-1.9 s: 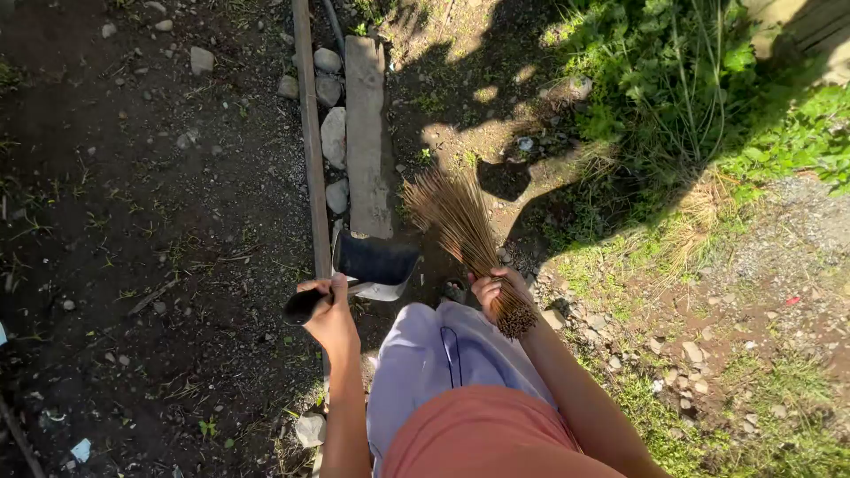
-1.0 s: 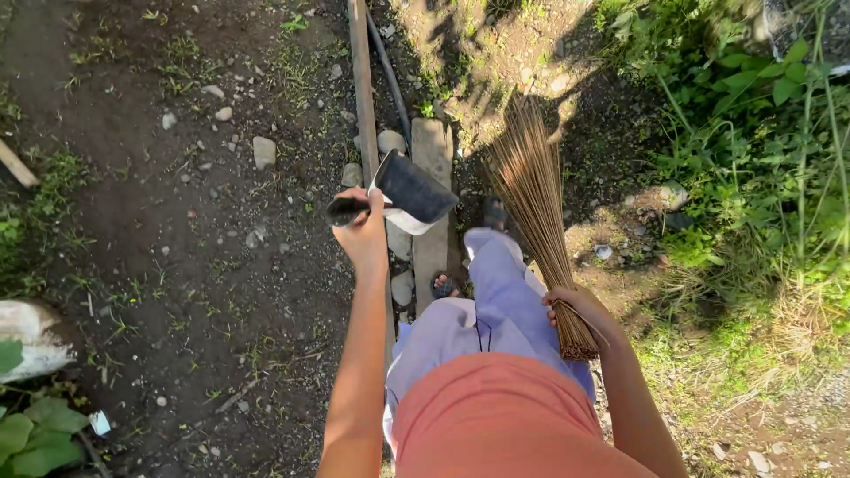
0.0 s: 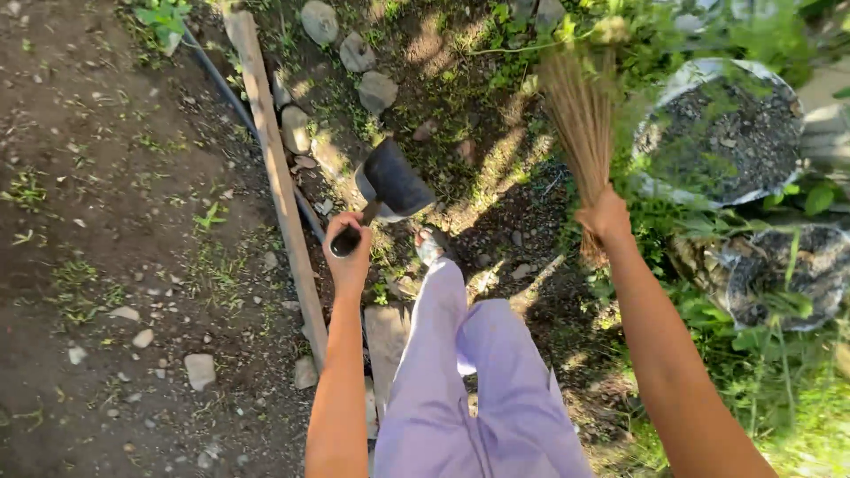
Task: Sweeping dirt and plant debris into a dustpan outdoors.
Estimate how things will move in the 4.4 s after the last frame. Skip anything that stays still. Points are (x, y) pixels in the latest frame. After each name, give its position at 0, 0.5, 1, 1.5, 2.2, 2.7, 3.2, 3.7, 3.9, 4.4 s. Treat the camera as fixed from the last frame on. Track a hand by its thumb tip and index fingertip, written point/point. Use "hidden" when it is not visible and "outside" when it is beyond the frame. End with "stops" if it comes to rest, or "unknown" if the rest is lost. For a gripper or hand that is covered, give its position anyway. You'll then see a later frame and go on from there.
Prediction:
black long-handled dustpan: (388, 189) (384, 130) (381, 131) (376, 135) (369, 145) (365, 154) (363, 179) (347, 168) (355, 164) (348, 181)
stick broom: (587, 146) (539, 182) (468, 199) (445, 213) (457, 205) (451, 199) (449, 201) (431, 211) (457, 180) (436, 195)
left hand: (366, 231)/(356, 231) (369, 188)/(362, 189) (375, 185)/(367, 183) (368, 191)/(361, 190) (361, 195)/(353, 196) (350, 216)/(342, 215) (336, 239)/(325, 240) (342, 223)/(334, 224) (343, 220)/(335, 223) (328, 244)/(319, 244)
right hand: (575, 219)/(597, 191) (593, 254)/(595, 204) (495, 259)/(501, 222) (479, 272)/(475, 236) (509, 279)/(499, 234) (517, 266)/(504, 219) (519, 260)/(505, 213) (495, 272)/(480, 229) (505, 248)/(501, 204) (470, 255)/(468, 212)

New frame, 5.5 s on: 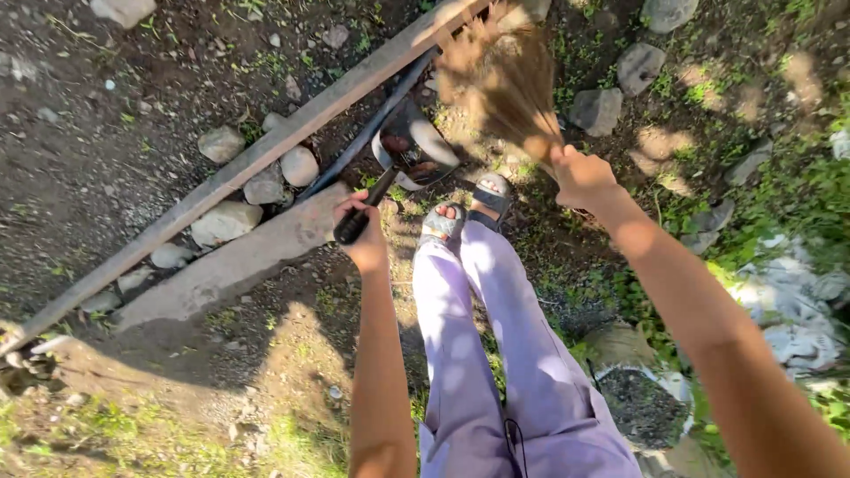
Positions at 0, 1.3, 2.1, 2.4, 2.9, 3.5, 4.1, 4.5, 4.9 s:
black long-handled dustpan: (409, 153) (376, 176) (337, 247) (246, 324) (148, 421) (128, 455) (95, 452) outside outside
stick broom: (515, 96) (498, 191) (545, 190) (462, 224) (148, 379) (84, 418) (38, 446) (20, 451) (4, 461)
left hand: (368, 204)/(359, 203) (378, 213)/(363, 209) (356, 349)/(347, 357) (311, 439)/(301, 450) outside outside outside outside outside
right hand: (566, 189)/(565, 149) (600, 245)/(561, 193) (581, 269)/(591, 245) (492, 286)/(496, 281) (222, 425)/(225, 394) (127, 441)/(135, 420) (71, 474)/(72, 443) (31, 476)/(45, 453) (22, 476)/(33, 455)

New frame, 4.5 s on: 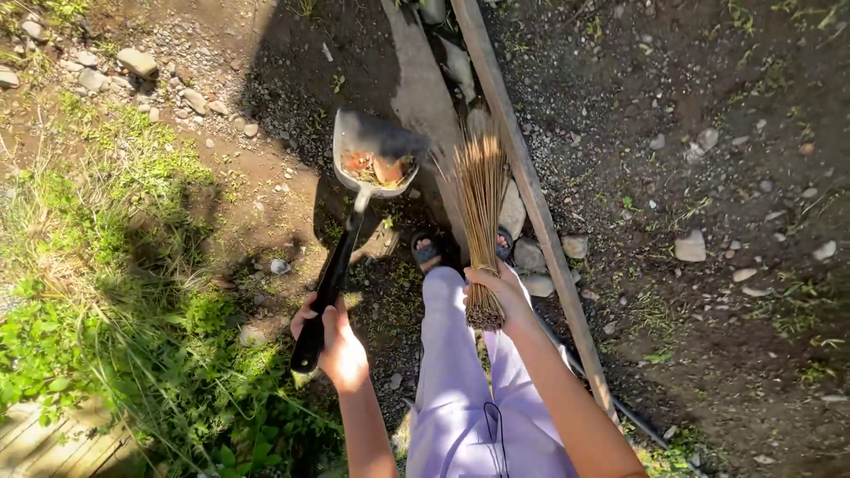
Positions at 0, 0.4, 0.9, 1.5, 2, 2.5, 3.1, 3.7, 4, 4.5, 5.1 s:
black long-handled dustpan: (371, 170) (287, 88) outside outside outside outside outside outside outside outside outside
stick broom: (479, 226) (384, 54) outside outside outside outside outside outside outside outside outside
left hand: (332, 307)/(316, 312) (260, 234)/(243, 241) (235, 72)/(217, 67) (215, 40)/(197, 31) (210, 41)/(194, 36) (219, 17)/(199, 6) outside (231, 3)/outside outside outside outside
right hand: (469, 271)/(475, 260) (398, 146)/(404, 129) (392, 20)/(402, 21) (352, 19)/outside (432, 23)/(443, 16) outside outside/(398, 10) (394, 37)/(406, 24) (393, 58)/(401, 40) (382, 13)/outside (386, 14)/outside

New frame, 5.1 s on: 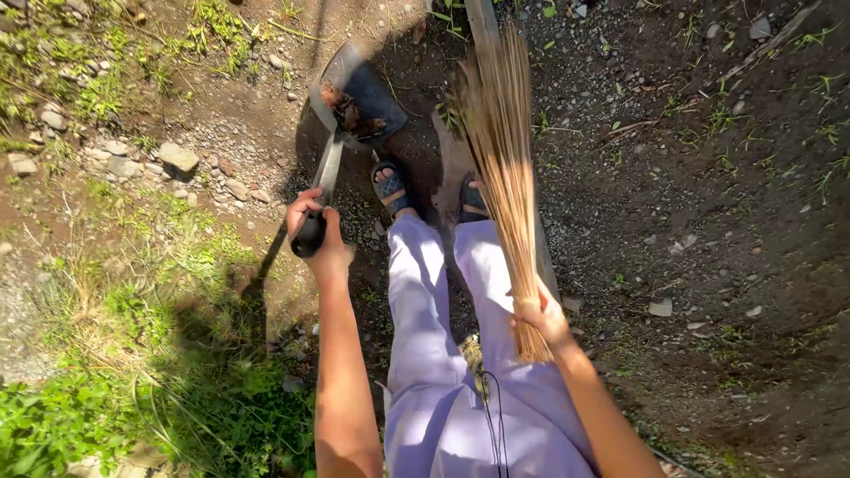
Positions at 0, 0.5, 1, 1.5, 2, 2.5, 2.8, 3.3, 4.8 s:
black long-handled dustpan: (352, 109) (337, 79) (320, 78) (314, 83) (299, 83) (291, 84) (295, 80) (298, 78) (261, 118)
stick broom: (511, 193) (463, 200) (499, 149) (476, 107) (432, 116) (400, 144) (414, 160) (431, 159) (340, 115)
left hand: (330, 208)/(319, 206) (290, 150)/(277, 138) (302, 144)/(289, 138) (297, 143)/(285, 139) (296, 145)/(283, 141) (296, 151)/(286, 147) (286, 154)/(276, 149) (291, 153)/(281, 149) (283, 197)/(270, 199)
right hand: (519, 309)/(517, 277) (455, 288)/(456, 264) (523, 235)/(528, 196) (510, 194)/(516, 145) (449, 214)/(459, 161) (415, 230)/(424, 192) (421, 263)/(432, 222) (459, 270)/(464, 222) (394, 202)/(393, 148)

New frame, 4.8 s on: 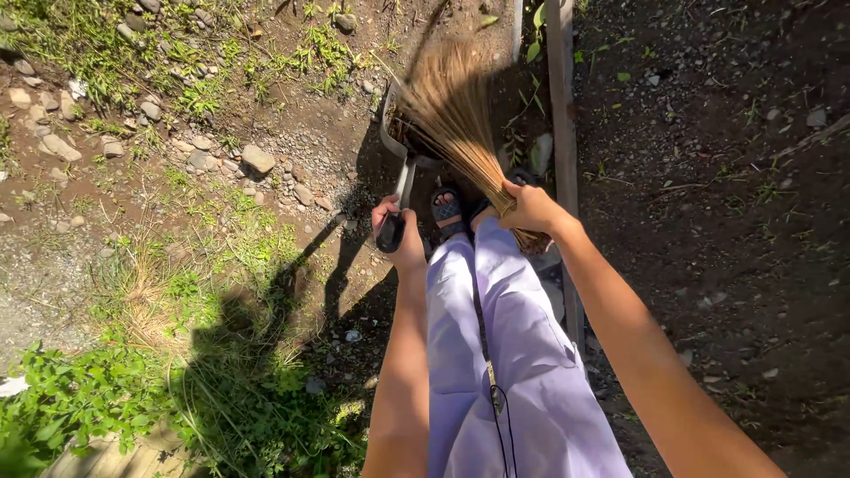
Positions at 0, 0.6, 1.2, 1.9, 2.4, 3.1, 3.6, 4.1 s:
black long-handled dustpan: (404, 138) (516, 170) outside outside outside outside outside outside
stick broom: (465, 143) (661, 290) (821, 333) outside outside outside outside outside
left hand: (407, 210)/(397, 211) (420, 233)/(408, 228) outside outside outside outside outside outside
right hand: (504, 227)/(505, 178) (654, 361)/(627, 344) (780, 387)/(746, 355) outside outside outside outside outside

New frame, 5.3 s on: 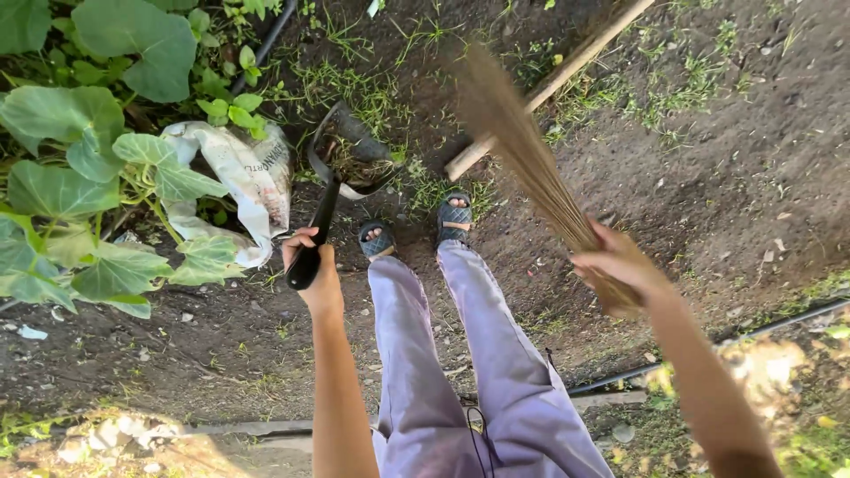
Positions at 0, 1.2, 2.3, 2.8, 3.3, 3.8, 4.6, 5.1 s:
black long-handled dustpan: (349, 159) (432, 292) (585, 229) (562, 238) (569, 271) (637, 288) (696, 275) (704, 290)
stick broom: (545, 179) (650, 276) (711, 193) (653, 254) (726, 243) (749, 315) (637, 342) (622, 342)
left hand: (328, 247)/(310, 244) (384, 442)/(369, 450) (590, 292)/(587, 294) (581, 291)/(572, 291) (562, 409)/(551, 420) (592, 373)/(595, 377) (668, 290)/(678, 289) (681, 293)/(692, 293)
right hand: (570, 263)/(576, 220) (647, 320)/(645, 310) (745, 264)/(746, 213) (735, 317)/(714, 265) (776, 316)/(769, 268) (738, 359)/(735, 345) (641, 427)/(645, 387) (600, 373)/(596, 362)

